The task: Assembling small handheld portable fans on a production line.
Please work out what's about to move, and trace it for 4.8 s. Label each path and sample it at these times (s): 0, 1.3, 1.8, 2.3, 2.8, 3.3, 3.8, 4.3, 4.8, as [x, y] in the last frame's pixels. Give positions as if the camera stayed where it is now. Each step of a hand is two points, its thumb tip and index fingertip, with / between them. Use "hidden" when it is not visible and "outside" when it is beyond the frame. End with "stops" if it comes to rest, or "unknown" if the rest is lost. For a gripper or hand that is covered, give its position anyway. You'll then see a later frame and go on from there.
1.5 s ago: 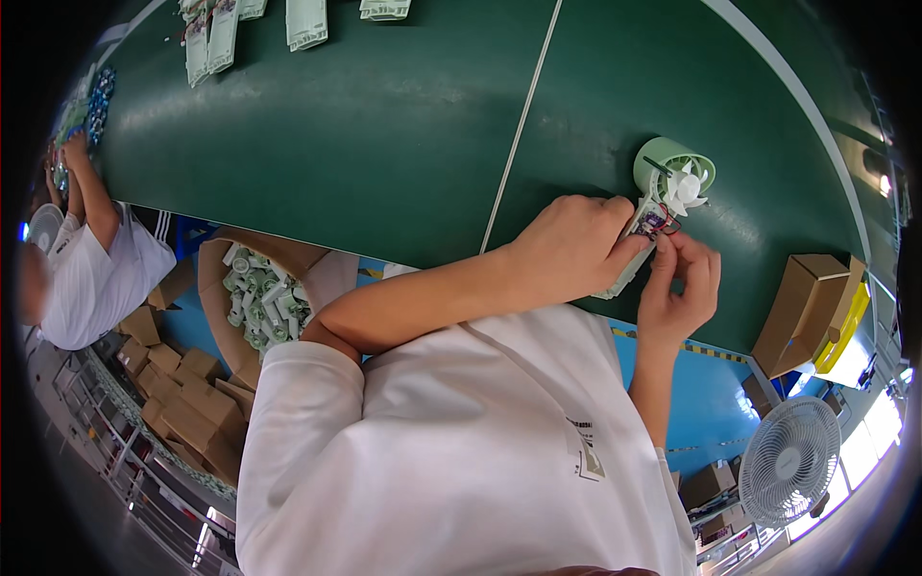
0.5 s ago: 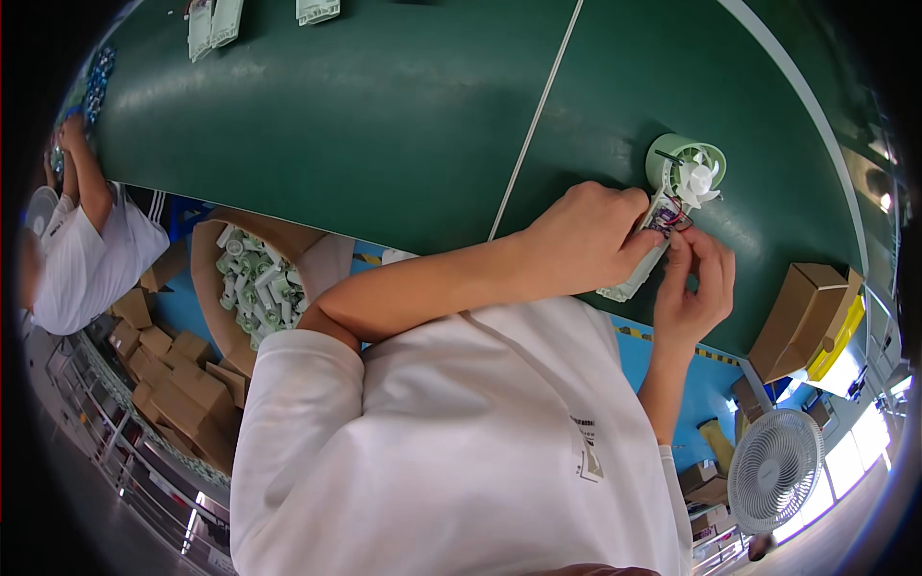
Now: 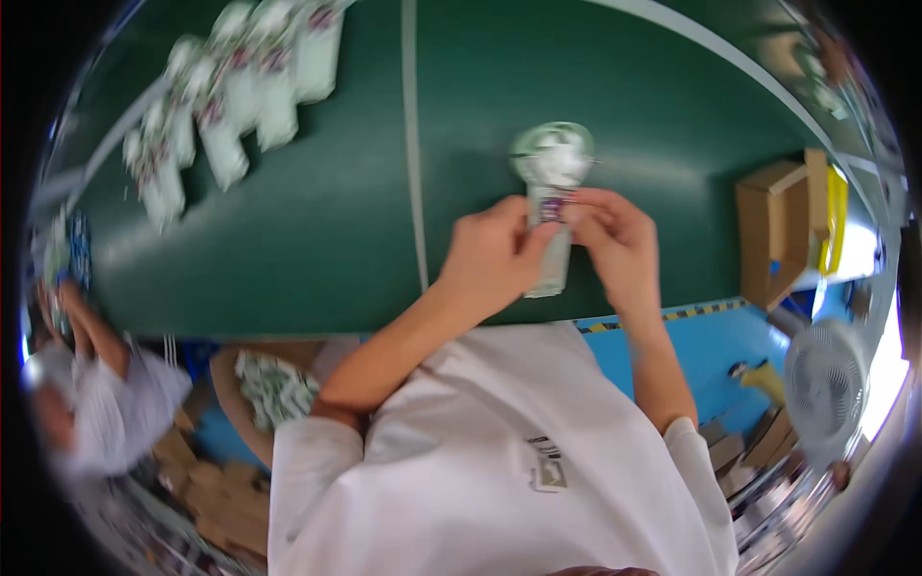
pale green handheld fan with exposed circuit board: [550, 206] [535, 181] [535, 181] [535, 181] [535, 181] [535, 181] [535, 181] [555, 178] [553, 178]
blue cylindrical battery with wire lead: hidden [782, 244] [746, 256] [601, 281] [606, 273] [612, 266] [621, 235] [611, 207] [595, 215]
left hand: [553, 227]/[534, 222] [473, 209]/[467, 195] [559, 257]/[569, 215] [589, 301]/[601, 234] [547, 271]/[558, 254] [558, 260]/[562, 266] [558, 251]/[547, 219] [552, 219]/[523, 212] [551, 220]/[522, 211]
right hand: [571, 210]/[566, 193] [778, 238]/[775, 241] [762, 256]/[754, 235] [618, 288]/[593, 259] [595, 279]/[584, 283] [578, 262]/[576, 255] [592, 234]/[588, 232] [580, 199]/[582, 191] [575, 201]/[575, 194]

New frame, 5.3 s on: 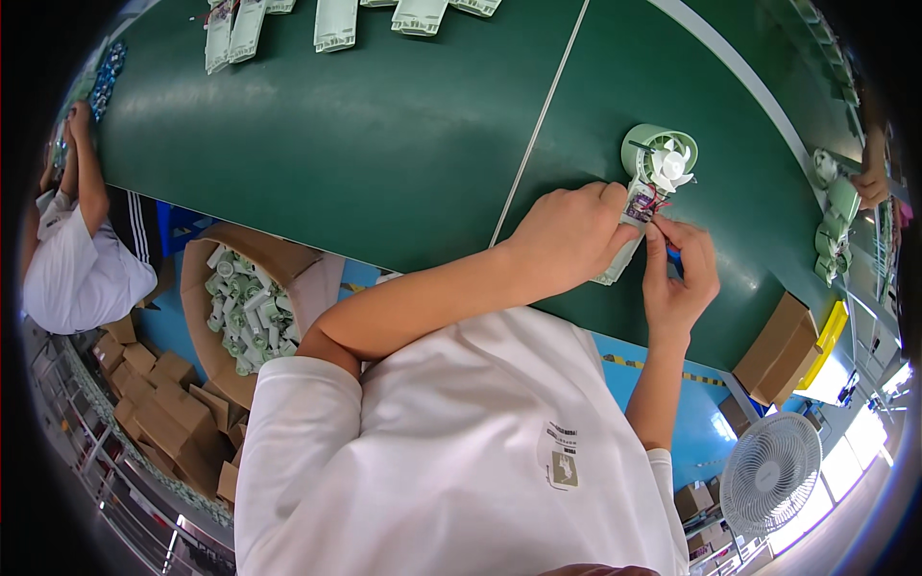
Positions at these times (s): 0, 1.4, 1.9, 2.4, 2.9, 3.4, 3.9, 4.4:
blue cylindrical battery with wire lead: [673, 251] [685, 251] [685, 251] [692, 242] [683, 253] [687, 259] [691, 252] [684, 251]
right hand: [651, 227]/[660, 219] [664, 230]/[667, 225] [662, 226]/[667, 221] [657, 218]/[664, 222] [654, 226]/[662, 223] [660, 227]/[664, 224] [671, 227]/[670, 222] [668, 221]/[669, 220]

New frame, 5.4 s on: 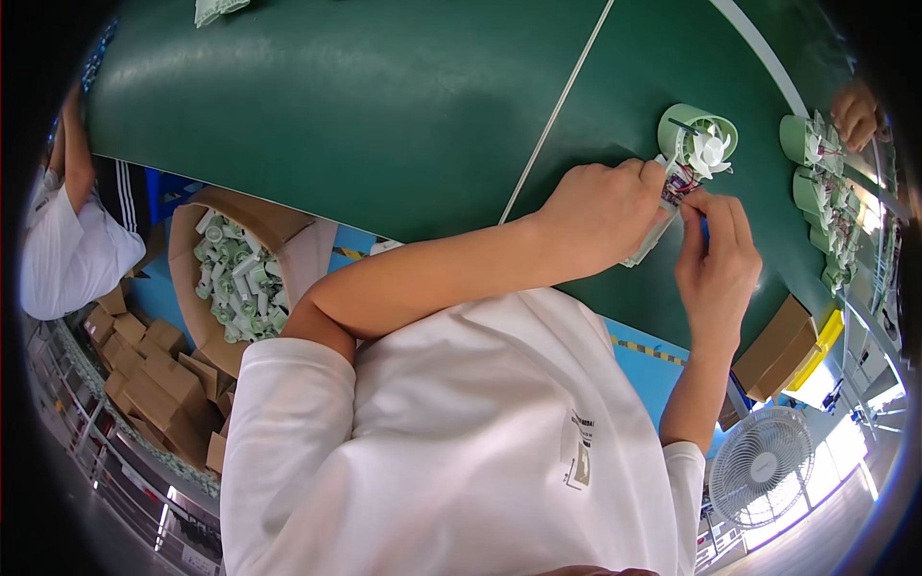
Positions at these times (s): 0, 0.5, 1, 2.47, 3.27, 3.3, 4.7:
blue cylindrical battery with wire lead: [705, 233] [709, 230] [713, 238] [708, 243] [696, 262] [697, 269] [719, 238]
right hand: [692, 209]/[694, 205] [685, 201]/[688, 197] [690, 204]/[692, 199] [676, 199]/[686, 209] [687, 225]/[683, 211] [693, 228]/[687, 215] [694, 206]/[699, 202]

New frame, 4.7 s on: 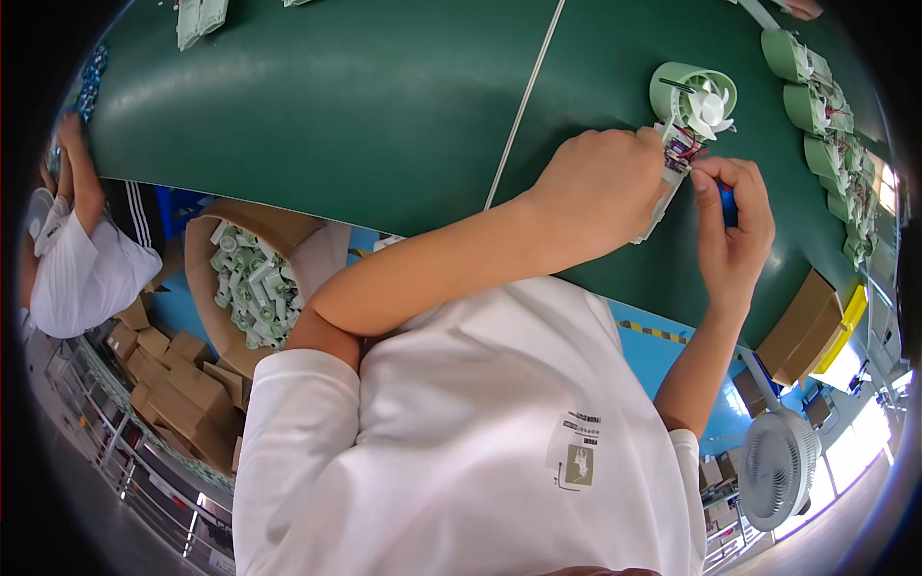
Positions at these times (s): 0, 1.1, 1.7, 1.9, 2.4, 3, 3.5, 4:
pale green handheld fan with exposed circuit board: [678, 148] [685, 151] [686, 150] [687, 150] [688, 151] [680, 153] [687, 156] [672, 179]
blue cylindrical battery with wire lead: [729, 206] [712, 219] [710, 219] [708, 220] [715, 224] [708, 232] [714, 241] [716, 285]
left hand: [652, 193]/[627, 171] [656, 194]/[634, 175] [661, 199]/[640, 177] [659, 198]/[641, 177] [659, 197]/[643, 175] [656, 199]/[638, 175] [657, 201]/[640, 175] [663, 226]/[637, 203]
right hand: [698, 173]/[703, 169] [698, 181]/[700, 178] [698, 181]/[700, 178] [697, 182]/[697, 179] [693, 182]/[699, 179] [686, 189]/[691, 181] [696, 179]/[700, 175] [713, 229]/[708, 221]

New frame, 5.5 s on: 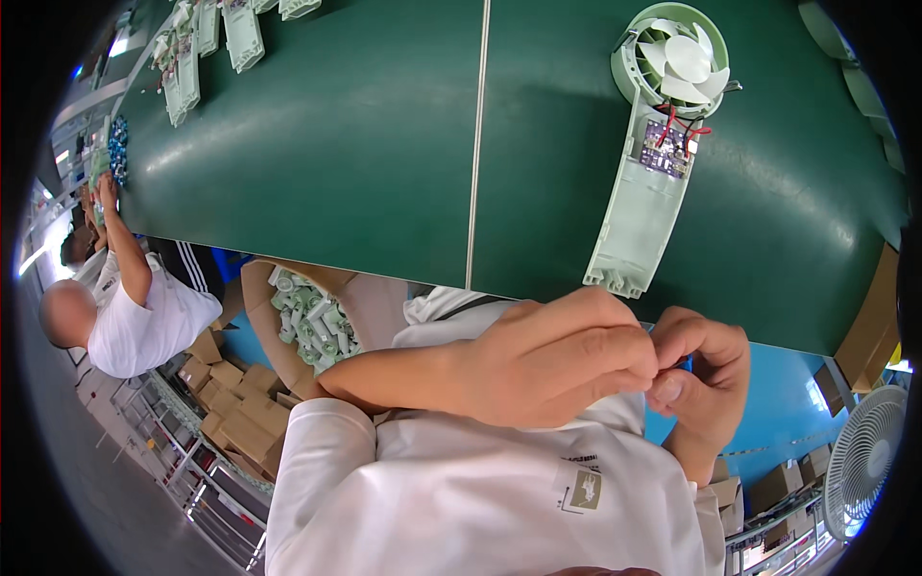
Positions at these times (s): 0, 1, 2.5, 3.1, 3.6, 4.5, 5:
pale green handheld fan with exposed circuit board: [663, 147] [689, 146] [687, 139] [691, 142] [691, 141] [694, 146] [699, 146]
blue cylindrical battery with wire lead: [687, 366] [781, 191] [780, 211] [779, 239] [771, 236] [789, 223] [781, 225]
left hand: [633, 375]/[649, 354] [683, 208]/[651, 195] [691, 198]/[647, 207] [692, 200]/[650, 207] [696, 200]/[653, 206] [699, 207]/[653, 210] [701, 206]/[656, 209]
right hand: [655, 382]/[650, 368] [736, 169]/[739, 161] [727, 171]/[739, 158] [734, 162]/[738, 154] [742, 169]/[741, 152] [744, 177]/[739, 163] [737, 177]/[739, 172]

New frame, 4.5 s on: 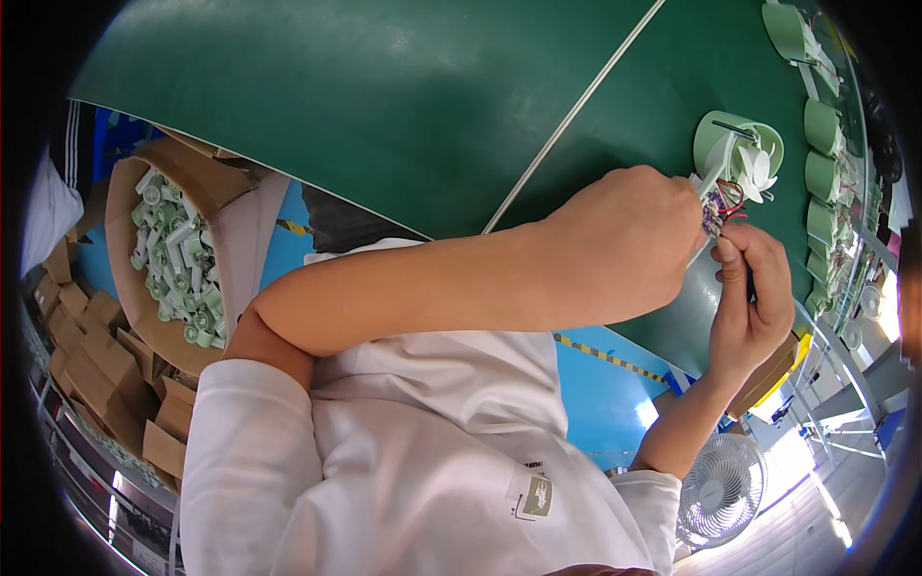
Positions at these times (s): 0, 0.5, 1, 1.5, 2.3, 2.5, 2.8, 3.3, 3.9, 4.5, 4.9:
blue cylindrical battery with wire lead: [751, 285] [741, 283] [736, 285] [734, 290] [734, 290] [735, 287] [731, 291] [724, 294] [723, 300] [722, 305] [742, 302]

